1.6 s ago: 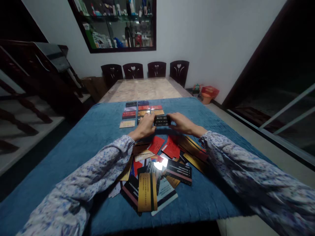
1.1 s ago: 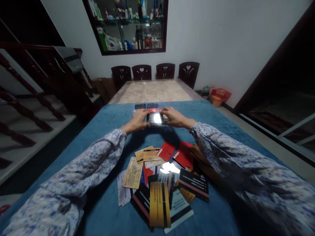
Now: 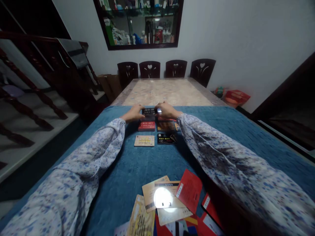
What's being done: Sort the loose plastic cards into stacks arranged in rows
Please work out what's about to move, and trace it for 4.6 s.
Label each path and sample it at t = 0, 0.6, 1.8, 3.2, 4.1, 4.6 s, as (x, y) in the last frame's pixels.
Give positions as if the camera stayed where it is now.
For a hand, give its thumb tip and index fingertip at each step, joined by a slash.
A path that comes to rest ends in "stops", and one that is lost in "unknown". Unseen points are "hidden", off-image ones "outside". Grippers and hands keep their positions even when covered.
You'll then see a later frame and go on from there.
left hand: (143, 117)/(146, 111) (143, 114)/(145, 111) (142, 115)/(146, 112) (148, 118)/(149, 121) (168, 155)/(173, 157) (185, 182)/(182, 182)
right hand: (156, 115)/(154, 111) (152, 114)/(154, 109) (155, 113)/(152, 109) (164, 120)/(161, 118) (179, 149)/(176, 149) (189, 173)/(183, 170)

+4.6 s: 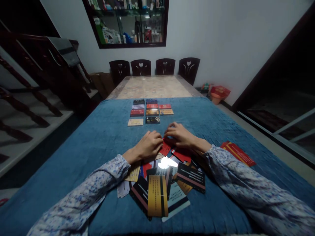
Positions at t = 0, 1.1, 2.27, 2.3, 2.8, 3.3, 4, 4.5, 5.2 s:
red card with gold emblem: (165, 148) (163, 145) (158, 137) (158, 137) (159, 138) (159, 140) (161, 142) (162, 141) (162, 135)
left hand: (163, 145)/(162, 147) (162, 150)/(159, 147) (150, 136)/(154, 137) (150, 136)/(154, 137) (150, 138)/(152, 139) (154, 141)/(153, 142) (155, 140)/(154, 144) (155, 140)/(155, 144) (152, 135)/(155, 136)
right hand: (166, 140)/(163, 140) (169, 146)/(164, 143) (167, 136)/(163, 136) (167, 136)/(163, 136) (165, 138)/(164, 138) (165, 138)/(165, 139) (164, 139)/(164, 140) (163, 138)/(164, 140) (166, 137)/(165, 135)

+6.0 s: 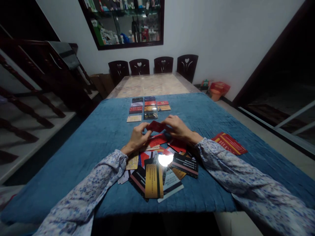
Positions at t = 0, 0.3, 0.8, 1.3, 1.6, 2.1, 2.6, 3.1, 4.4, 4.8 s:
red card with gold emblem: (156, 127) (155, 127) (156, 129) (156, 129) (157, 128) (157, 125) (160, 119) (162, 107) (163, 102) (163, 102)
left hand: (150, 130)/(151, 129) (149, 130)/(151, 126) (148, 131)/(152, 126) (148, 132)/(152, 127) (148, 133)/(153, 126) (150, 132)/(153, 122) (152, 126)/(156, 117) (155, 114)/(157, 110) (158, 105)/(158, 105) (157, 107)/(158, 106)
right hand: (164, 127)/(160, 126) (166, 126)/(159, 125) (164, 127)/(159, 124) (163, 132)/(158, 124) (164, 132)/(158, 123) (164, 129)/(160, 120) (168, 123)/(163, 115) (169, 113)/(166, 108) (168, 105)/(166, 103) (169, 105)/(166, 104)

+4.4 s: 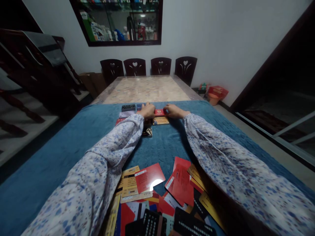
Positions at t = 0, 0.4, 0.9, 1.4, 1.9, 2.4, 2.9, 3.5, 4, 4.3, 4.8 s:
tan card with black stripe: (130, 176) (130, 176) (130, 176) (130, 176) (130, 176) (130, 176) (130, 176) (130, 176) (130, 176) (123, 176) (124, 174)
left hand: (153, 116)/(154, 115) (153, 117)/(154, 116) (153, 117)/(155, 116) (154, 113)/(157, 112) (150, 122)/(153, 125) (151, 146)/(154, 148) (145, 159)/(146, 162) (124, 174)/(133, 166) (122, 165)/(127, 160) (123, 184)/(121, 170) (119, 185)/(120, 173)
right hand: (166, 115)/(163, 112) (166, 115)/(163, 113) (166, 115)/(163, 113) (165, 114)/(163, 110) (168, 115)/(166, 116) (172, 130)/(170, 133) (166, 148)/(164, 151) (137, 168)/(137, 164) (133, 168)/(133, 167) stops

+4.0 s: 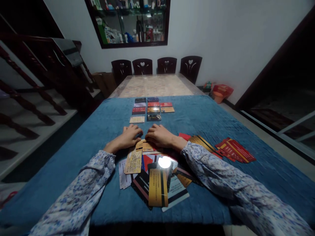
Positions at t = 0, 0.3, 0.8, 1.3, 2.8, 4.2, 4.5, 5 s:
tan card with black stripe: (142, 144) (141, 143) (142, 143) (140, 138) (141, 134) (143, 132) stops
left hand: (139, 138)/(142, 137) (141, 148)/(139, 141) (139, 149)/(139, 143) (135, 144)/(136, 138) (136, 140)/(137, 136) (135, 133)/(140, 129) stops
right hand: (147, 140)/(146, 140) (148, 140)/(147, 140) (147, 140)/(147, 140) (147, 138)/(145, 137) (148, 134)/(147, 135) (151, 130)/(146, 127) (151, 132)/(146, 127) (152, 133)/(146, 126)

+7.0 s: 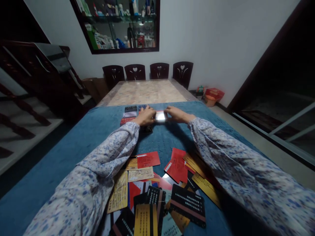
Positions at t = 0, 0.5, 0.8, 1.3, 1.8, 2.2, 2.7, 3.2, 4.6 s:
left hand: (154, 120)/(155, 118) (154, 123)/(155, 122) (154, 123)/(155, 122) (153, 124)/(155, 120) (153, 123)/(157, 122) (154, 125)/(158, 121) (151, 137)/(155, 132) (144, 146)/(150, 140) (142, 166)/(144, 162)
right hand: (167, 119)/(165, 117) (165, 121)/(165, 119) (166, 121)/(165, 120) (166, 122)/(165, 120) (166, 122)/(165, 120) (167, 121)/(165, 113) (163, 128)/(159, 123) (159, 142)/(155, 136) (154, 163)/(154, 159)

